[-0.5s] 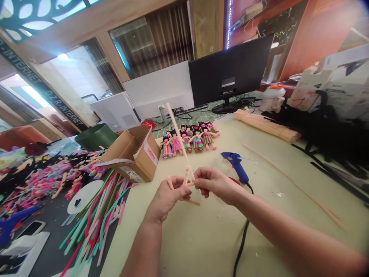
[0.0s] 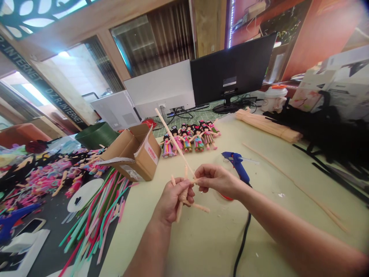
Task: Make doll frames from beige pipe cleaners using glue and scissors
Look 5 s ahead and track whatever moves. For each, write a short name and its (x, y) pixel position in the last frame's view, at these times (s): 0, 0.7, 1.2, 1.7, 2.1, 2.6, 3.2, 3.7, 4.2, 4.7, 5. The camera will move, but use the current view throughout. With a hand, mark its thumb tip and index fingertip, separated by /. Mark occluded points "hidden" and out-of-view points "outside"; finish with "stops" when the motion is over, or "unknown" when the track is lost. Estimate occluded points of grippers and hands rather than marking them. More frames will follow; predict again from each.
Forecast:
beige pipe cleaner doll frame: (184, 192) (185, 193) (188, 183) (187, 183) (184, 181) (186, 183) (188, 175) (191, 184) (189, 186) (188, 191) (189, 193)
left hand: (190, 179)/(190, 186) (192, 179)/(192, 184) (178, 180)/(179, 167) (194, 190)/(192, 179) (191, 180)/(188, 175) (189, 179)/(188, 176) (169, 171)/(168, 164) (195, 187)/(196, 185) (191, 177)/(196, 183) stops
right hand: (196, 181)/(197, 180) (199, 178)/(196, 182) (199, 173)/(201, 176) (195, 176)/(199, 180) (196, 182)/(196, 181) (196, 181)/(196, 180) (201, 173)/(201, 175) (197, 182)/(198, 183) (196, 181)/(195, 179) (196, 180)/(196, 178) (199, 177)/(196, 179)

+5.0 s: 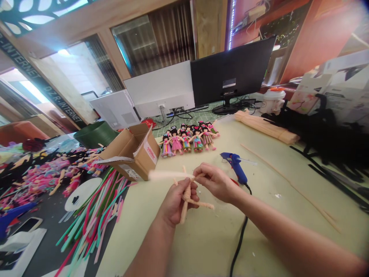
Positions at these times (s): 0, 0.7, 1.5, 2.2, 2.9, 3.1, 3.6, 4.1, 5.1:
beige pipe cleaner doll frame: (187, 192) (191, 189) (185, 179) (185, 180) (194, 180) (194, 181) (194, 181) (190, 183) (197, 181)
left hand: (190, 177)/(195, 186) (191, 187)/(197, 175) (191, 180)/(190, 184) (190, 177)/(192, 184) (191, 185)/(198, 175) (190, 184)/(195, 179) (193, 184)/(197, 177) (194, 182)/(193, 183) (175, 181)/(182, 168)
right hand: (198, 177)/(195, 179) (196, 177)/(197, 179) (195, 179)/(194, 178) (196, 175)/(195, 178) (197, 173)/(197, 179) (195, 176)/(198, 181) (197, 174)/(196, 176) (196, 177)/(194, 178) (202, 165)/(203, 171)

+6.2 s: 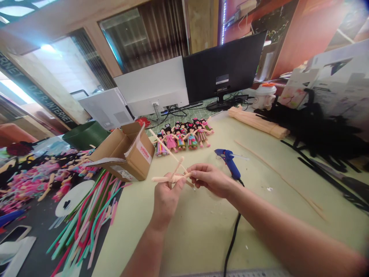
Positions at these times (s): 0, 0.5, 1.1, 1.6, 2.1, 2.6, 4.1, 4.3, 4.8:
beige pipe cleaner doll frame: (180, 178) (178, 178) (180, 179) (181, 173) (186, 179) (184, 176) (182, 188) (181, 189) (185, 177)
left hand: (184, 178)/(184, 179) (182, 175)/(183, 181) (183, 175)/(186, 182) (168, 171)/(169, 165) (187, 183)/(187, 174) (185, 180)/(185, 176) (183, 176)/(182, 178) (183, 176)/(186, 176) (183, 185)/(183, 165)
right hand: (190, 173)/(187, 175) (188, 175)/(186, 174) (188, 175)/(188, 175) (191, 169)/(195, 174) (189, 173)/(192, 177) (190, 169)/(190, 176) (189, 175)/(188, 174) (189, 175)/(188, 175) (192, 167)/(194, 171)

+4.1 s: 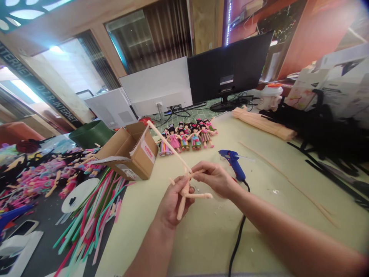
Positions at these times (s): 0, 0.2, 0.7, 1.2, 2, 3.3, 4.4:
beige pipe cleaner doll frame: (186, 189) (185, 189) (189, 178) (183, 177) (185, 180) (188, 177) (192, 177)
left hand: (187, 176)/(187, 178) (187, 176)/(191, 176) (187, 185)/(188, 166) (188, 176)/(186, 177) (188, 176)/(189, 184) (190, 178)/(189, 180) (178, 171)/(181, 169)
right hand: (194, 175)/(192, 175) (193, 175)/(192, 176) (197, 167)/(198, 171) (194, 172)/(189, 174) (192, 177)/(191, 178) (195, 172)/(193, 173) (197, 166)/(198, 171)

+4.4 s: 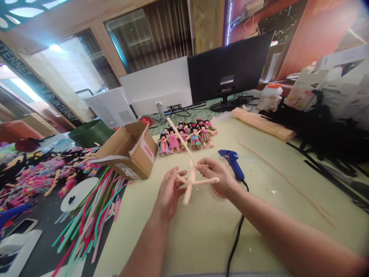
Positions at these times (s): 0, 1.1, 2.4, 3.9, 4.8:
beige pipe cleaner doll frame: (191, 177) (182, 175) (183, 176) (185, 180) (188, 178)
left hand: (177, 171)/(181, 168) (183, 174)/(184, 177) (187, 175)/(185, 177) (185, 175)/(186, 179) (191, 180)/(190, 181)
right hand: (196, 166)/(198, 171) (191, 176)/(188, 175) (193, 177)/(193, 172) (192, 181)/(192, 178) (190, 176)/(188, 174)

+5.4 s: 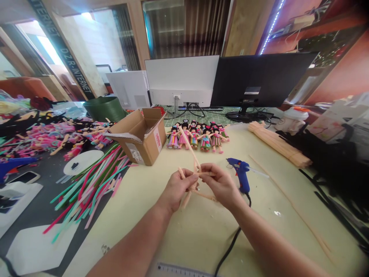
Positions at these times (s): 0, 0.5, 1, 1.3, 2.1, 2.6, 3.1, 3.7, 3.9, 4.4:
beige pipe cleaner doll frame: (193, 182) (192, 181) (193, 173) (192, 172) (193, 175) (193, 178) (194, 178) (193, 178) (192, 177) (196, 174)
left hand: (199, 174)/(195, 179) (193, 169)/(195, 171) (197, 177)/(199, 177) (195, 174)/(194, 172) (195, 171)/(192, 172) (196, 174)/(192, 175) (196, 175)/(193, 176) (196, 175)/(193, 176) (196, 173)/(193, 174) (179, 173)/(193, 165)
right hand: (200, 175)/(199, 169) (202, 175)/(201, 177) (199, 176)/(198, 177) (197, 179)/(196, 178) (199, 179)/(197, 177) (201, 181)/(193, 169) (203, 181)/(191, 169) (200, 181)/(194, 165) (197, 181)/(196, 178) (200, 177)/(201, 176)

